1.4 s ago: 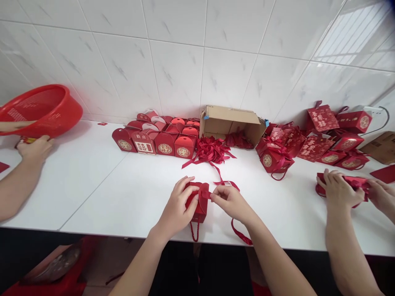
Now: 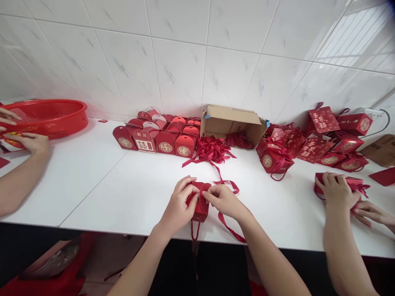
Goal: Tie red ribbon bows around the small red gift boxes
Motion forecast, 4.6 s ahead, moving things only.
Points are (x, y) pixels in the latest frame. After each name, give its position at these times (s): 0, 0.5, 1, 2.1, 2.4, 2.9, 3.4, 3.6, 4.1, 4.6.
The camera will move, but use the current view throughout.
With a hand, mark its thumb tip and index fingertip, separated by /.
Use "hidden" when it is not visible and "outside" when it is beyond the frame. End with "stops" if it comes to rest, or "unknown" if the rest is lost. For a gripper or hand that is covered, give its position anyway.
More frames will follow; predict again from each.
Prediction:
red satin ribbon: (222, 217) (218, 205) (229, 198) (200, 212) (200, 209) (210, 194) (215, 196) (214, 196) (208, 192) (206, 196)
left hand: (195, 194)/(200, 196) (191, 184)/(195, 180) (182, 196)/(179, 192) (186, 202)/(185, 191) (182, 197)/(185, 191) (174, 194)/(170, 191) (175, 189)/(177, 188) (195, 189)/(191, 194) (191, 188)/(179, 191) (185, 192)/(177, 195)
right hand: (203, 194)/(213, 203) (203, 180)/(202, 186) (269, 184)/(262, 197) (188, 190)/(192, 198) (189, 191)/(197, 200) (210, 180)/(210, 186) (225, 194)/(220, 198) (226, 190)/(223, 204) (235, 195)/(239, 203) (226, 199)/(229, 208)

